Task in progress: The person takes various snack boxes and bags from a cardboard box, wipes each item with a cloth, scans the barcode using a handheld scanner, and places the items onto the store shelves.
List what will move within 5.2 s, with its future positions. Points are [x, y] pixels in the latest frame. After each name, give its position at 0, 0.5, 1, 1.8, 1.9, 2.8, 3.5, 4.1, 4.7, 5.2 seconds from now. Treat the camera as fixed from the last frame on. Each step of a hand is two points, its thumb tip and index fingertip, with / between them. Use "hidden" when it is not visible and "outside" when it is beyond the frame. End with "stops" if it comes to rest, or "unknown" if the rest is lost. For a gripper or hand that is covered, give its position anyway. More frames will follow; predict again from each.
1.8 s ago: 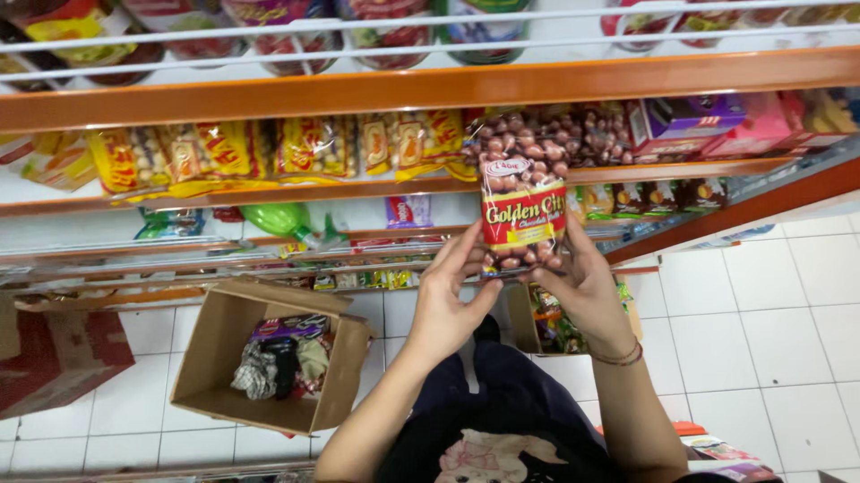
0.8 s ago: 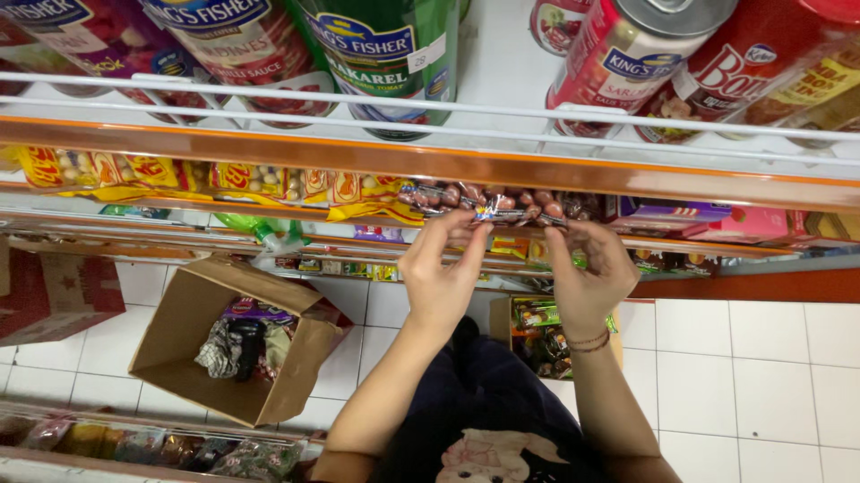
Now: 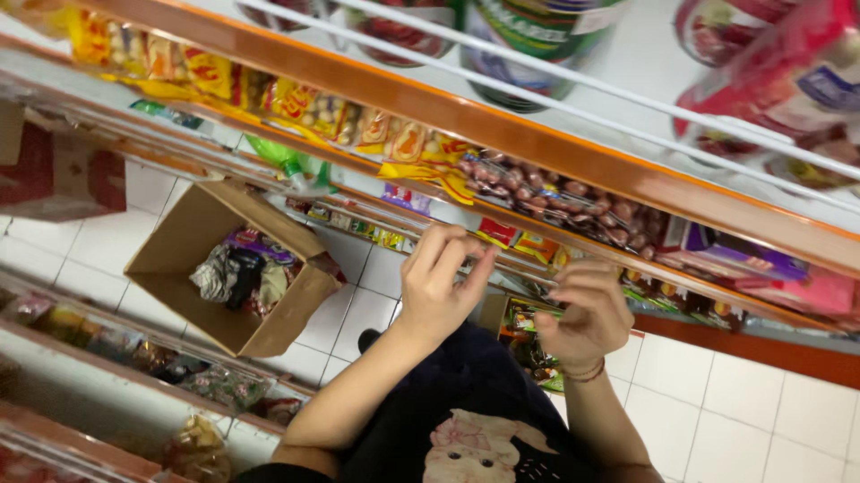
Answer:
purple Selamat wafer box: [262, 247] [262, 247] [262, 247] [315, 269] [316, 269] [254, 288] [182, 307] [244, 278] [238, 266] [248, 274]
black handheld barcode scanner: [243, 276] [243, 276] [243, 276] [287, 290] [286, 290] [206, 304] [185, 349] [135, 365] [193, 312] [264, 292]
left hand: [491, 248]/[475, 253] [324, 315]/[312, 324] [282, 312]/[273, 311] [311, 302]/[299, 295] [313, 303]/[298, 297] [233, 312]/[238, 289] [235, 362]/[218, 330] [174, 372]/[144, 355] [221, 324]/[190, 321] [285, 300]/[254, 288]
right hand: [537, 307]/[555, 290] [353, 292]/[348, 288] [275, 286]/[274, 284] [333, 272]/[338, 276] [335, 271]/[338, 276] [277, 299]/[278, 281] [248, 299]/[245, 278] [286, 269]/[285, 240] [278, 275]/[279, 243] [283, 291]/[284, 261]

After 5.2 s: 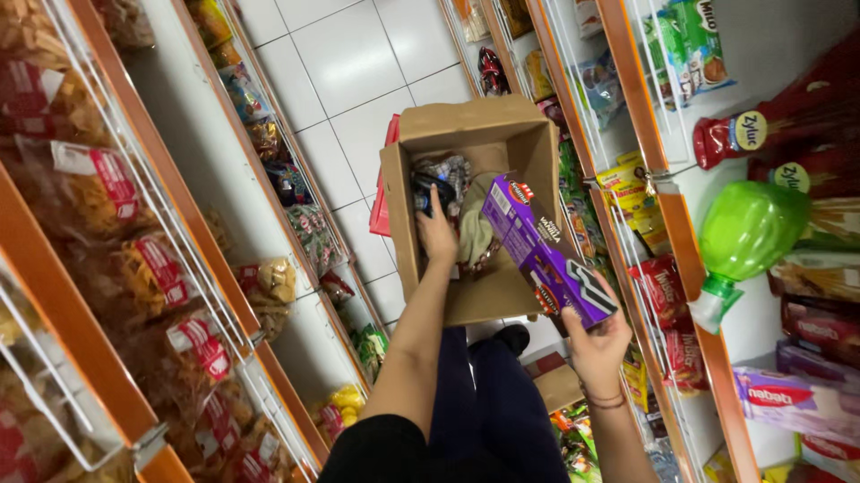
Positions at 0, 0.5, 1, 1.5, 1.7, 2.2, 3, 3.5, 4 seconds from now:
purple Selamat wafer box: [547, 252] [566, 268] outside outside outside outside outside outside outside
black handheld barcode scanner: [433, 193] [471, 257] stops
left hand: [443, 221]/[429, 182] [563, 287]/[535, 220] outside/[764, 425] outside outside outside outside outside outside
right hand: [564, 308]/[594, 273] [563, 354]/[571, 325] outside outside outside outside outside outside outside

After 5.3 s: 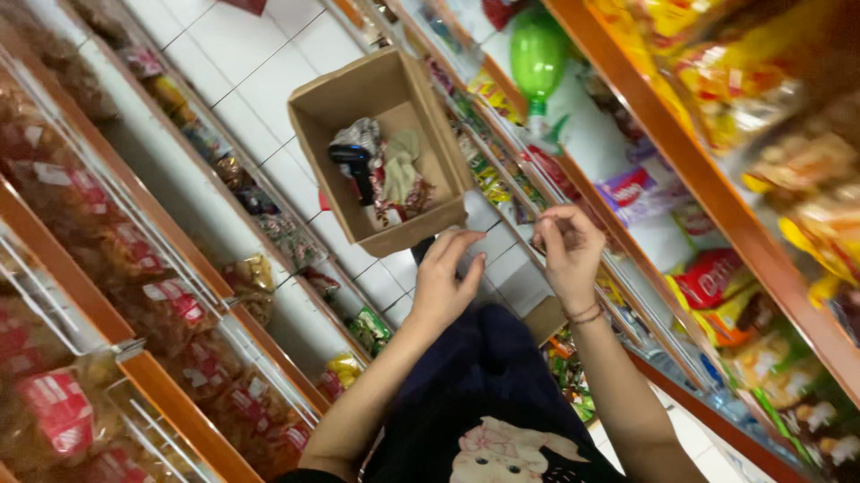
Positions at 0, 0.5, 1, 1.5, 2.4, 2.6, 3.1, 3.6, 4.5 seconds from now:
pale green cloth: [400, 164] [400, 164] [387, 158] [388, 152] [335, 155] [332, 154] [283, 123] [148, 48] [151, 47]
red Astor wafer box: hidden hidden hidden [364, 153] [371, 157] [379, 154] [373, 157] [363, 122] [325, 61]
white checkered cloth: [359, 137] [359, 137] [332, 140] [351, 159] stops
left hand: [481, 257]/[479, 237] [371, 183]/[357, 167] [378, 170]/[374, 151] [395, 178]/[394, 168] [367, 187]/[359, 181] [368, 186]/[357, 179] [337, 170]/[332, 156] [316, 165]/[263, 113] [344, 161]/[328, 98]
right hand: [543, 219]/[543, 218] [399, 155]/[400, 155] [397, 185]/[417, 163] [417, 182]/[418, 177] [400, 192]/[408, 174] [400, 188]/[406, 173] [381, 178]/[392, 160] [400, 146]/[384, 128] [379, 60]/[341, 45]

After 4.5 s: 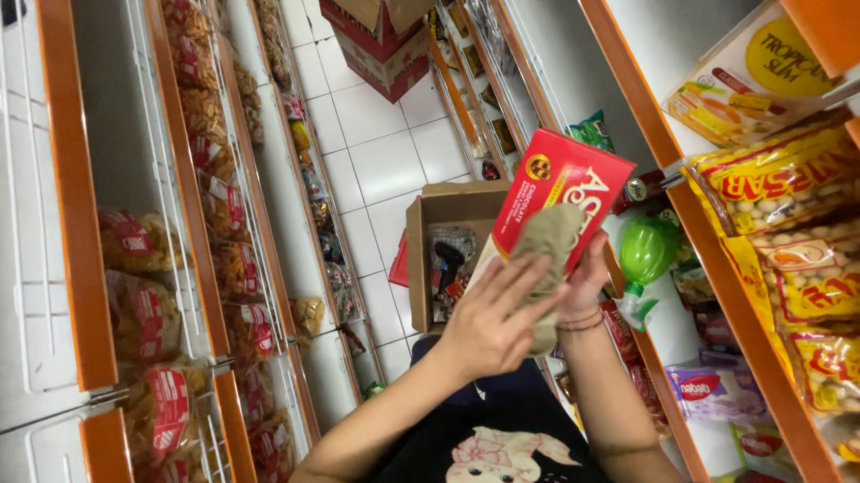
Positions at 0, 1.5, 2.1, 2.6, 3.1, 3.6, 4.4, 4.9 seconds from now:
pale green cloth: [546, 262] [439, 306] [450, 229] [449, 204] [495, 241] [472, 254] [500, 260] [500, 260]
red Astor wafer box: [548, 221] [444, 231] [447, 270] [462, 268] [481, 274] [538, 312] [545, 313] [552, 300]
white checkered cloth: [453, 241] [453, 241] [453, 241] [453, 241] [453, 241] [453, 241] [456, 261] [496, 246]
left hand: [531, 317]/[559, 271] [450, 353]/[451, 317] [449, 288]/[459, 261] [414, 219]/[428, 195] [466, 257]/[469, 248] [479, 244]/[475, 233] [462, 256]/[460, 244] [474, 261]/[486, 233]
right hand: [600, 243]/[553, 202] [485, 203]/[447, 204] [482, 236]/[454, 222] [497, 239]/[470, 227] [524, 256]/[497, 243] [581, 308]/[558, 294] [576, 317]/[558, 310] [583, 301]/[562, 291]

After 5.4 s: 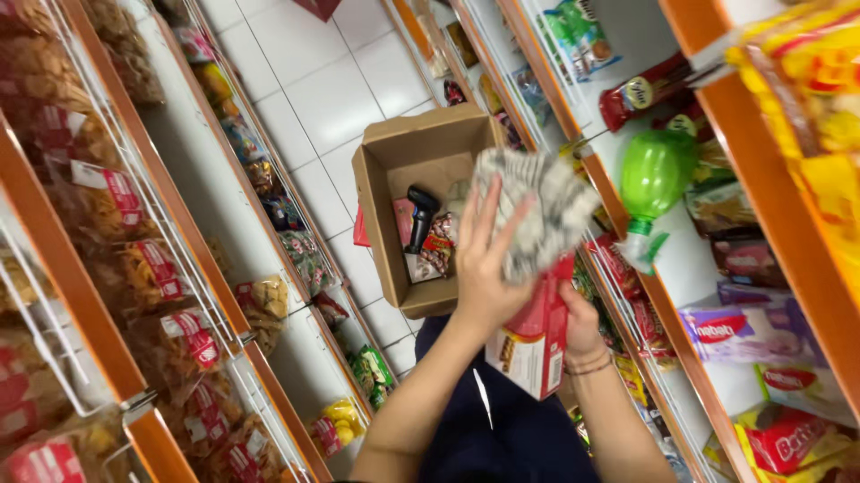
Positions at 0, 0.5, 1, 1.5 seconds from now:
red Astor wafer box: [537, 302] [617, 282] [689, 257] [625, 291]
white checkered cloth: [535, 208] [640, 324] [580, 398] [536, 435]
left hand: [546, 264]/[538, 201] [618, 367]/[655, 323] [585, 437]/[561, 379] [604, 446]/[560, 412]
right hand: [563, 276]/[531, 267] [672, 280]/[621, 252] [790, 282]/[724, 215] [718, 329]/[689, 246]

